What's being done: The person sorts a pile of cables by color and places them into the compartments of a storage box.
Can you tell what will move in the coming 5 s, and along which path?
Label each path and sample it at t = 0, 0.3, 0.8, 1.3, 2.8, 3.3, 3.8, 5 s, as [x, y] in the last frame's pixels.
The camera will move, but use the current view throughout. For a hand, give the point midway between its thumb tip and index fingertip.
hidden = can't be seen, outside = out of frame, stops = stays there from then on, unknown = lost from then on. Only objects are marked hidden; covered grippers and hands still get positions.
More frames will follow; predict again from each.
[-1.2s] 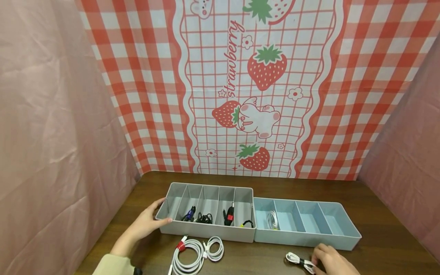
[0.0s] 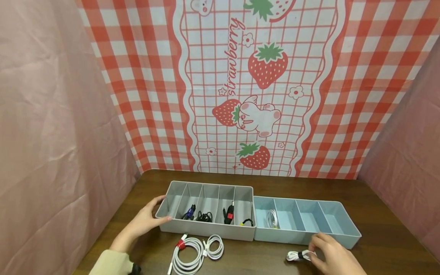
white cable bundle with black tie: [300, 256] [303, 255] [306, 245] [307, 235] [302, 204] [298, 200] [293, 200] [288, 208]
right hand: [312, 252] [312, 249] [312, 239] [313, 230] [310, 200] [304, 194] [300, 194] [294, 201]

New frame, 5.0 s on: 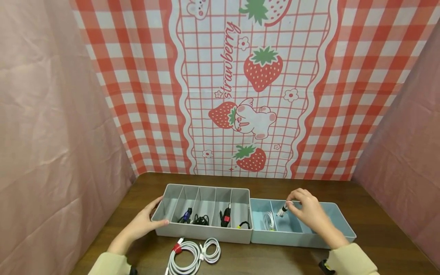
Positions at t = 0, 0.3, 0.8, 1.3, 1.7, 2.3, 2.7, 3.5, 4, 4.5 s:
right hand: [290, 202] [289, 204] [290, 207] [290, 207] [294, 205] [293, 205] [291, 206] [286, 209] [282, 210] [270, 215]

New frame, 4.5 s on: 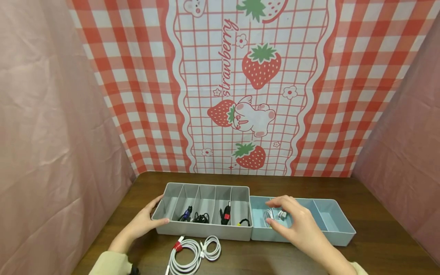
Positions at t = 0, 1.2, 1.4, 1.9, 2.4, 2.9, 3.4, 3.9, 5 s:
small coiled white cable: [211, 248] [211, 248] [211, 248] [211, 248] [211, 248] [211, 249] [217, 252] [226, 257] [236, 260]
right hand: [269, 212] [237, 233] [233, 236] [229, 241] [224, 247] [223, 255] [229, 258] [237, 259] [243, 254]

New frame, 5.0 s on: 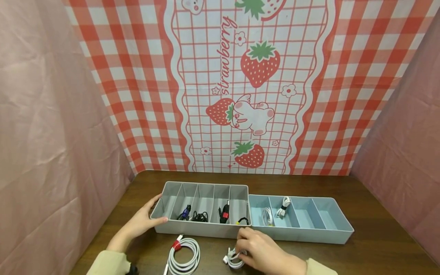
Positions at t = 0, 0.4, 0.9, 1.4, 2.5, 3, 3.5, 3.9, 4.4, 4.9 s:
small coiled white cable: [234, 258] [239, 257] [243, 253] [251, 246] [259, 235] [265, 229] [274, 217] [282, 208] [290, 201] [296, 200]
right hand: [241, 253] [243, 249] [249, 245] [255, 238] [265, 227] [270, 220] [282, 209] [291, 202] [299, 195] [305, 194]

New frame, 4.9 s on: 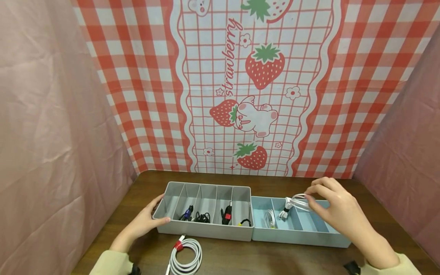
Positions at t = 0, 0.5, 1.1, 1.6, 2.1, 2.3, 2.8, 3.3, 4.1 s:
small coiled white cable: [300, 202] [306, 203] [311, 206] [312, 210] [310, 213] [310, 215] [308, 217] [307, 218] [307, 221]
right hand: [309, 197] [314, 198] [318, 204] [318, 208] [316, 209] [315, 210] [313, 213] [312, 213] [313, 209]

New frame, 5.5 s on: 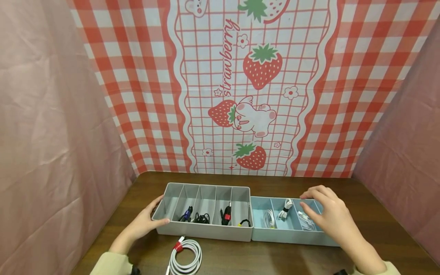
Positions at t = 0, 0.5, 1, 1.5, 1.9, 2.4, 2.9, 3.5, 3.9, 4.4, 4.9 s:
right hand: [304, 203] [295, 200] [282, 204] [267, 205] [256, 205] [239, 211] [225, 218] [211, 237] [201, 251] [197, 259] [196, 263]

